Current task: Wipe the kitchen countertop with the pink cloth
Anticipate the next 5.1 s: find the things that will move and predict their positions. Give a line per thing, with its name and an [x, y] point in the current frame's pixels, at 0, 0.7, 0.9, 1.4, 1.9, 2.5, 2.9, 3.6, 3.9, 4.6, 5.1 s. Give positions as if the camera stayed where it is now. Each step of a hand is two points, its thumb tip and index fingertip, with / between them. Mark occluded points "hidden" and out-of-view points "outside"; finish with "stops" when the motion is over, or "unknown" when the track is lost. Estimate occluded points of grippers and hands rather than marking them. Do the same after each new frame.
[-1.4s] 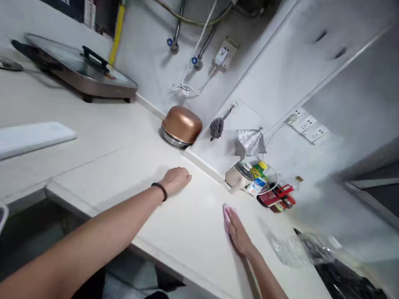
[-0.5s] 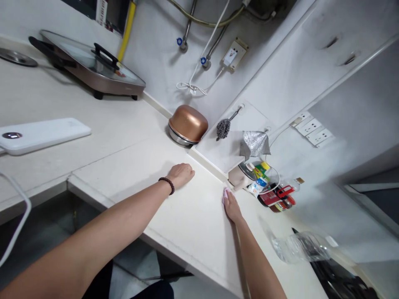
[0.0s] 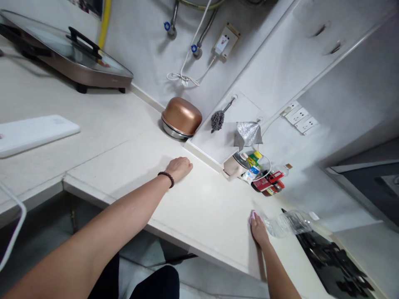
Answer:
pink cloth: [252, 217] [188, 203] [215, 222] [273, 255] [270, 252] [252, 221] [254, 202] [228, 217] [249, 227] [200, 164] [190, 163]
left hand: [190, 165]/[186, 170] [188, 165]/[184, 169] [188, 165]/[183, 169] [186, 165]/[181, 170] [190, 168]/[185, 174] [197, 177]/[191, 184] [196, 173]/[191, 181] [191, 166]/[188, 173] [191, 164]/[189, 169] [193, 151]/[193, 159] [188, 150]/[187, 158]
right hand: [253, 218]/[250, 213] [183, 217]/[184, 197] [215, 235]/[213, 216] [276, 262]/[273, 249] [271, 261]/[268, 248] [252, 226]/[251, 217] [254, 203]/[252, 199] [231, 229]/[228, 213] [250, 234]/[249, 222] [194, 164]/[197, 159] [185, 168]/[187, 161]

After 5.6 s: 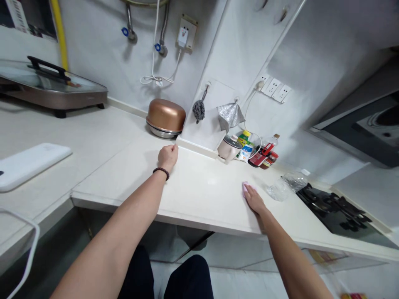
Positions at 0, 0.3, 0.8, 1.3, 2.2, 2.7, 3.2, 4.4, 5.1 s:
pink cloth: [245, 188] [244, 189] [177, 169] [206, 186] [206, 200] [175, 175] [181, 154] [179, 195] [178, 151]
left hand: [176, 146]/[178, 154] [178, 147]/[180, 155] [173, 141]/[176, 149] [170, 144]/[171, 152] [174, 141]/[176, 151] [173, 138]/[176, 149] [166, 132]/[165, 141] [160, 134]/[160, 140] [167, 138]/[166, 143]
right hand: [244, 191]/[243, 185] [243, 192]/[242, 186] [172, 176]/[174, 167] [205, 197]/[203, 185] [208, 213]/[201, 199] [171, 183]/[167, 173] [179, 157]/[178, 152] [183, 207]/[173, 194] [176, 155]/[174, 150]

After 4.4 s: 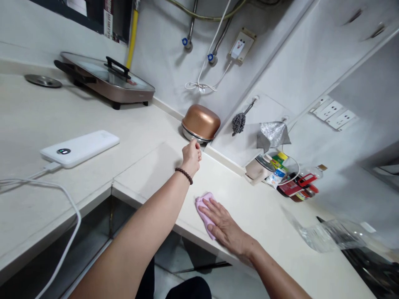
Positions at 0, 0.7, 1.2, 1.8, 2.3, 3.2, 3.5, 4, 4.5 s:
pink cloth: [206, 211] [205, 160] [247, 185] [234, 183] [199, 172] [283, 232] [234, 197] [194, 200] [301, 259]
left hand: [198, 141]/[197, 147] [204, 146]/[202, 151] [203, 148]/[201, 152] [204, 148]/[201, 152] [203, 146]/[200, 151] [203, 145]/[200, 151] [201, 144]/[198, 150] [194, 141]/[191, 147] [196, 145]/[194, 149]
right hand: [208, 227]/[199, 208] [203, 164]/[202, 157] [247, 191]/[244, 185] [233, 188]/[233, 181] [192, 179]/[192, 169] [281, 236]/[277, 225] [231, 206]/[230, 195] [188, 218]/[186, 196] [301, 269]/[293, 251]

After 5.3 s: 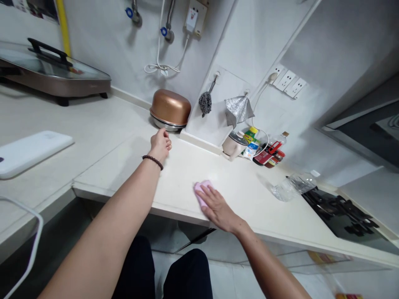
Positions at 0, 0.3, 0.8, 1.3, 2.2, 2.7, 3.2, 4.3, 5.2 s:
pink cloth: [202, 192] [174, 174] [185, 146] [168, 175] [202, 162] [191, 154] [211, 199] [215, 159] [240, 192]
left hand: [168, 130]/[165, 135] [170, 128]/[167, 135] [175, 127]/[173, 135] [171, 130]/[169, 136] [184, 140]/[183, 145] [183, 137]/[181, 143] [183, 141]/[182, 147] [195, 153]/[192, 161] [198, 159]/[195, 167]
right hand: [203, 208]/[198, 192] [173, 187]/[167, 174] [181, 149]/[181, 144] [167, 189]/[160, 176] [204, 170]/[200, 162] [191, 160]/[188, 153] [216, 215]/[207, 200] [215, 164]/[213, 158] [241, 202]/[237, 189]

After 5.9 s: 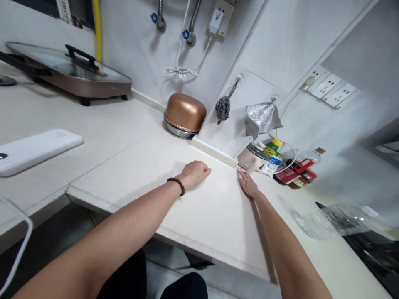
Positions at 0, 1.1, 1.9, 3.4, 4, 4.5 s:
pink cloth: [241, 173] [277, 237] [265, 184] [277, 224] [251, 178] [246, 176]
left hand: [208, 171]/[203, 179] [211, 175]/[204, 184] [212, 177]/[206, 186] [214, 179]/[206, 187] stops
right hand: [240, 178]/[240, 173] [279, 255]/[275, 233] [265, 186]/[262, 182] [278, 236]/[274, 219] [251, 180]/[250, 176] [246, 179]/[245, 175]

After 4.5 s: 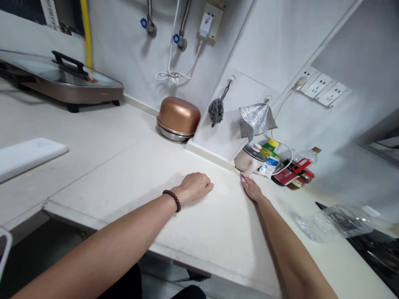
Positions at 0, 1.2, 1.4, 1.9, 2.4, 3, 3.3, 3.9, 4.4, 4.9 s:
pink cloth: [243, 178] [260, 188] [275, 199] [264, 210] [269, 242] [307, 257] [286, 222] [279, 211] [343, 276] [276, 237]
left hand: [209, 185]/[203, 194] [201, 180]/[196, 188] [201, 178]/[196, 187] [204, 177]/[199, 185] [196, 176]/[190, 184] [201, 179]/[196, 188] [203, 182]/[197, 191] [199, 177]/[192, 185] [198, 177]/[190, 184] [200, 177]/[194, 185]
right hand: [243, 182]/[242, 177] [260, 191]/[257, 185] [275, 202]/[271, 196] [265, 220]/[261, 208] [272, 261]/[264, 237] [308, 271]/[301, 250] [288, 233]/[283, 219] [280, 220]/[277, 210] [345, 285]/[331, 265] [276, 252]/[271, 233]

